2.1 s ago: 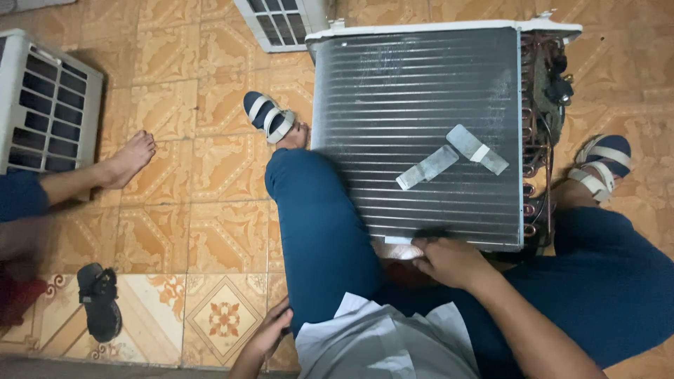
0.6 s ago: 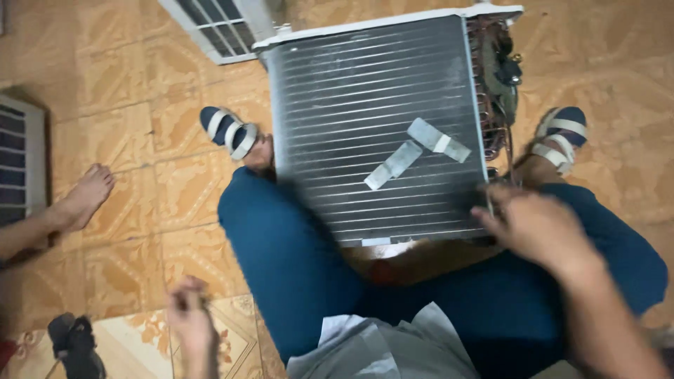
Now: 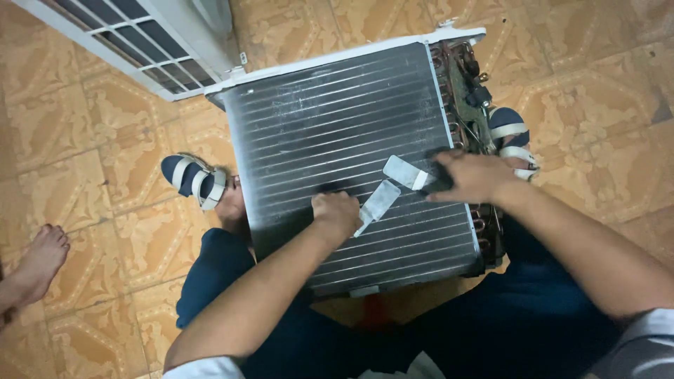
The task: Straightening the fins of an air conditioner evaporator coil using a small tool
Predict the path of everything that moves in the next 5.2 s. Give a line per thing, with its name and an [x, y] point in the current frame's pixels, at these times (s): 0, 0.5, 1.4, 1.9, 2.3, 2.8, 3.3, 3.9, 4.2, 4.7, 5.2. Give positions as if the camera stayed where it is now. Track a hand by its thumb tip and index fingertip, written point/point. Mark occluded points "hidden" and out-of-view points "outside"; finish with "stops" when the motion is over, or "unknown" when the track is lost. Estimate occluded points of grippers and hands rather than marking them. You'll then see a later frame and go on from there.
flat gray metal strip tool: [374, 207] [367, 196] [374, 177] [407, 175] [427, 170] [424, 170] [425, 171] [405, 174] [402, 181] [393, 194] [414, 187]
bent gray metal strip tool: [416, 178] [408, 170] [467, 151] [462, 153] [462, 160] [457, 159] [446, 162] [446, 162] [443, 167] [449, 171] [459, 161]
left hand: [354, 220]/[344, 216] [350, 221]/[342, 220] [343, 210]/[355, 190] [392, 197]/[389, 185] [413, 186]/[408, 177] [409, 187]/[404, 175] [413, 194]/[406, 181] [391, 194]/[389, 180] [382, 212]/[380, 179] [366, 224]/[381, 178] [399, 200]/[401, 183]
right hand: [429, 195]/[436, 159] [419, 179]/[422, 167] [474, 166]/[477, 157] [471, 167]/[466, 155] [467, 168]/[462, 159] [461, 170]/[463, 173] [452, 178]/[454, 180] [444, 172]/[449, 167] [444, 177]/[444, 162] [448, 178]/[449, 162] [463, 169]/[461, 159]

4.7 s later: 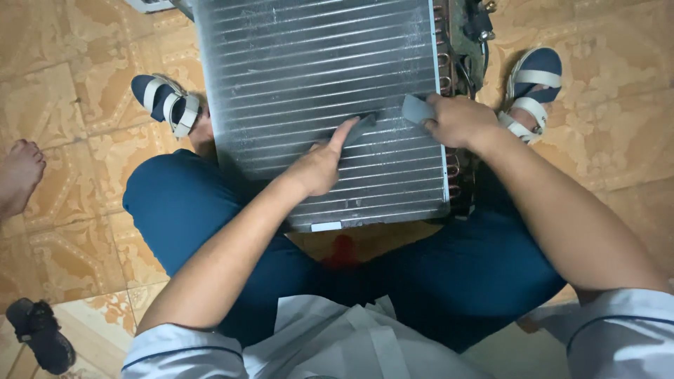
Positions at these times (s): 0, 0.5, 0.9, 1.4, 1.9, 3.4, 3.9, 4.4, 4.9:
flat gray metal strip tool: [350, 135] [381, 130] [380, 128] [373, 133] [380, 139] [384, 136] [383, 134] [386, 132] [371, 111]
bent gray metal strip tool: [428, 115] [437, 101] [442, 113] [438, 119] [428, 124] [426, 119] [422, 118] [421, 115] [427, 99]
left hand: [331, 173]/[349, 121] [371, 148]/[376, 129] [370, 144]/[375, 135] [364, 150]/[369, 144] [375, 152]/[374, 147] [380, 148]/[382, 140] [381, 147]/[381, 142] [382, 145]/[388, 139] [368, 126]/[372, 109]
right hand: [428, 123]/[433, 106] [443, 112]/[443, 100] [451, 124]/[460, 100] [451, 121]/[451, 107] [434, 124]/[449, 131] [445, 116]/[448, 125] [442, 124]/[442, 130] [434, 122]/[439, 130] [436, 105]/[437, 84]

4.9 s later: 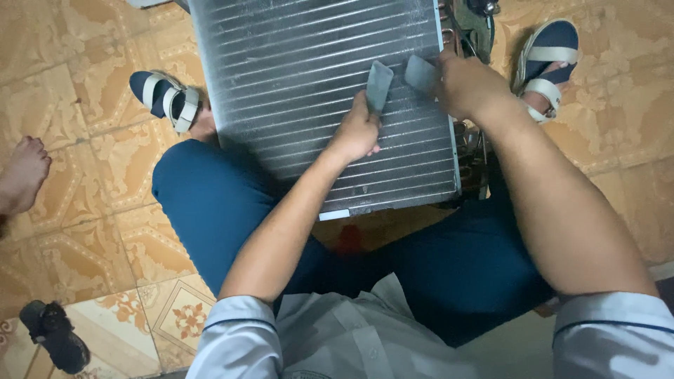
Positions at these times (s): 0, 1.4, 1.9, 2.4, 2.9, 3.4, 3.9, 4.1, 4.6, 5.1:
flat gray metal strip tool: [375, 97] [369, 119] [384, 128] [385, 130] [383, 124] stops
bent gray metal strip tool: [432, 81] [430, 108] [424, 113] [424, 114] [425, 109] stops
left hand: [373, 112]/[376, 95] [360, 139]/[358, 121] [373, 140]/[371, 124] [376, 144]/[373, 127] [372, 134]/[371, 115] [373, 135]/[374, 114] [374, 140]/[372, 112] [375, 139]/[371, 108] [376, 141]/[372, 111] [379, 141]/[374, 116]
right hand: [441, 87]/[442, 65] [442, 119]/[440, 124] [433, 122]/[439, 130] [434, 123]/[442, 140] [434, 117]/[445, 129] [439, 116]/[447, 129] [436, 117]/[444, 134] stops

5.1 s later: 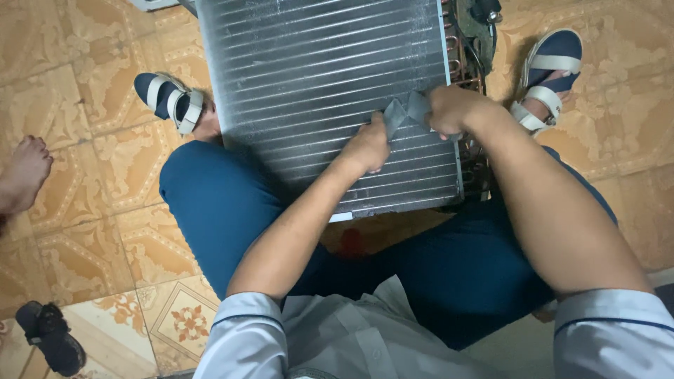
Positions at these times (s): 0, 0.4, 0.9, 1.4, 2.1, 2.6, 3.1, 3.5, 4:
flat gray metal strip tool: [390, 126] [387, 127] [387, 125] [388, 126] [387, 127] [383, 128] [377, 123] stops
bent gray metal strip tool: [425, 112] [427, 110] [426, 109] [423, 113] [423, 114] [416, 115] [419, 113] [427, 109] [413, 105]
left hand: [382, 145]/[377, 121] [380, 141]/[377, 128] [379, 140]/[376, 127] [382, 143]/[379, 126] [380, 143]/[378, 128] [378, 147]/[376, 125] [369, 138]/[367, 115] [365, 136]/[364, 115] [369, 136]/[368, 111]
right hand: [438, 122]/[444, 139] [440, 121]/[443, 136] [438, 119]/[444, 137] [435, 124]/[442, 141] [437, 125]/[442, 140] [421, 129]/[431, 138] [424, 125]/[425, 111] [429, 121]/[433, 106] [423, 119]/[432, 120]

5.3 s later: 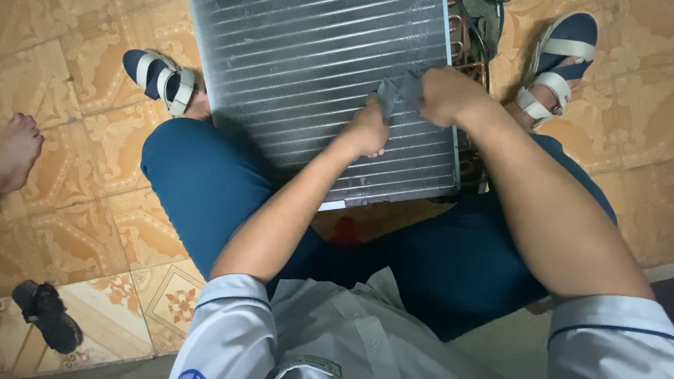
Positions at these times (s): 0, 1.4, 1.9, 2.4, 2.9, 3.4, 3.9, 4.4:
flat gray metal strip tool: [384, 106] [386, 106] [381, 101] [363, 97] [379, 106] [383, 114] stops
bent gray metal strip tool: [418, 94] [426, 94] [426, 101] [427, 90] [429, 103] [424, 102] stops
left hand: [375, 126]/[375, 100] [377, 124]/[376, 103] [368, 121]/[371, 94] [354, 116]/[350, 93] [361, 126]/[363, 102] [366, 137]/[372, 124] [373, 136]/[377, 144] [376, 138]/[378, 121]
right hand: [431, 107]/[438, 117] [437, 104]/[444, 105] [435, 115]/[445, 113] [430, 102]/[444, 90] [430, 105]/[442, 107] [439, 112]/[448, 116] [435, 113]/[449, 123] [438, 114]/[447, 121]

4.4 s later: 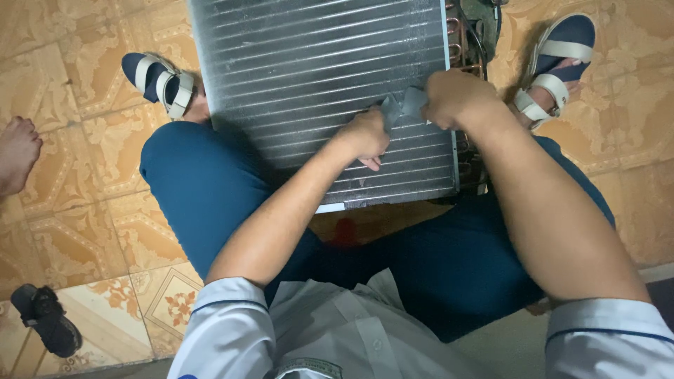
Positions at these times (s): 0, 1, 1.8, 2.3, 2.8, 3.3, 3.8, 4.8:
bent gray metal strip tool: [421, 104] [421, 102] [419, 102] [417, 102] [418, 101] [420, 102] [422, 100] [441, 93]
right hand: [439, 117]/[447, 124] [437, 109]/[445, 114] [431, 103]/[440, 110] [429, 111]/[438, 116] [433, 113]/[442, 113] [436, 114]/[443, 117] [435, 112]/[444, 108] [465, 88]/[461, 95]

